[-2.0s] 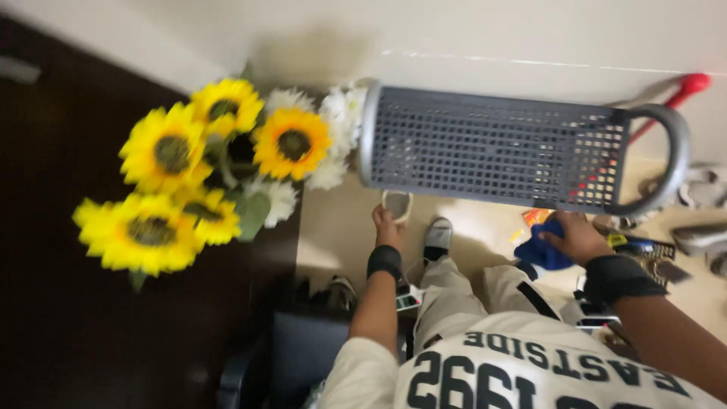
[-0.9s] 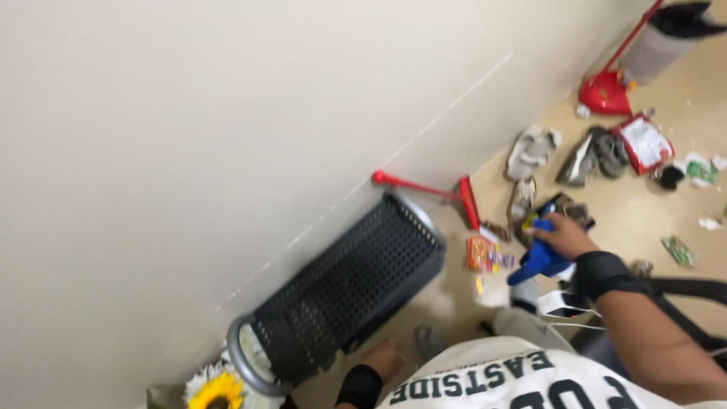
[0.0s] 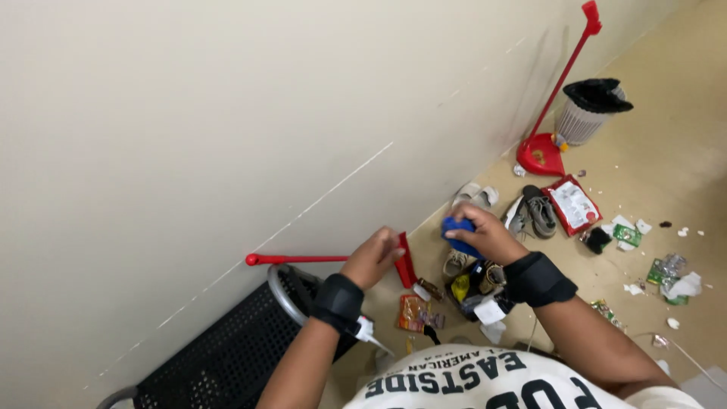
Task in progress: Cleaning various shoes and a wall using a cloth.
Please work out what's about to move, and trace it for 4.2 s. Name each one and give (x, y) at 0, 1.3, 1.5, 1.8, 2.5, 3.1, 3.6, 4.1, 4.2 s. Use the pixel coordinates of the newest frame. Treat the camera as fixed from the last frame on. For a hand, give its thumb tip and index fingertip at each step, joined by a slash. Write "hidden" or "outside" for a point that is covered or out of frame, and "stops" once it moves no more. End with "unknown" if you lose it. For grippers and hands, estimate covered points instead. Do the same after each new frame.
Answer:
blue cloth: (459, 235) (598, 256) (634, 254) (648, 237) outside outside outside outside outside
left hand: (398, 253)/(393, 245) (602, 235)/(592, 230) (647, 244)/(636, 238) (659, 243)/(645, 233) outside outside outside outside outside
right hand: (447, 237)/(453, 227) (603, 267)/(605, 246) (634, 260)/(631, 243) (659, 243)/(651, 231) outside outside outside outside outside

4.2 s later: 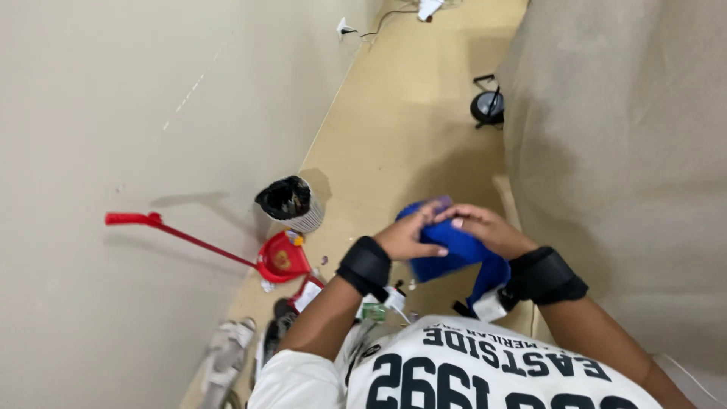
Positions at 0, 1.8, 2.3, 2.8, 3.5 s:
blue cloth: (454, 247) (452, 179) (382, 149) (289, 38) outside
right hand: (459, 228)/(444, 221) (472, 154)/(468, 152) (400, 101)/(396, 97) outside outside

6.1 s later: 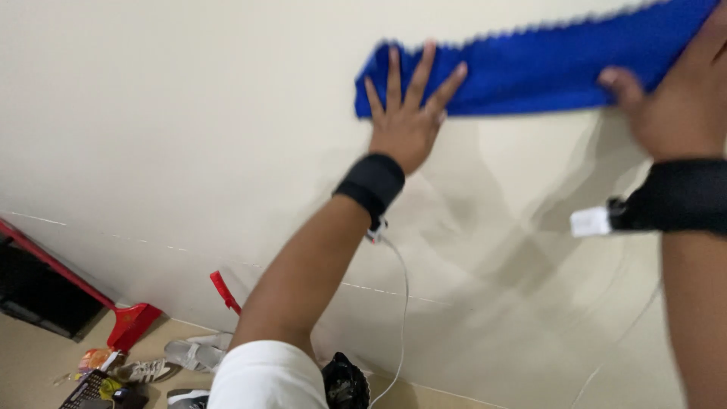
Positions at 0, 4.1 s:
blue cloth: (534, 70) (355, 201)
left hand: (435, 110)/(462, 71) (298, 218)/(274, 188)

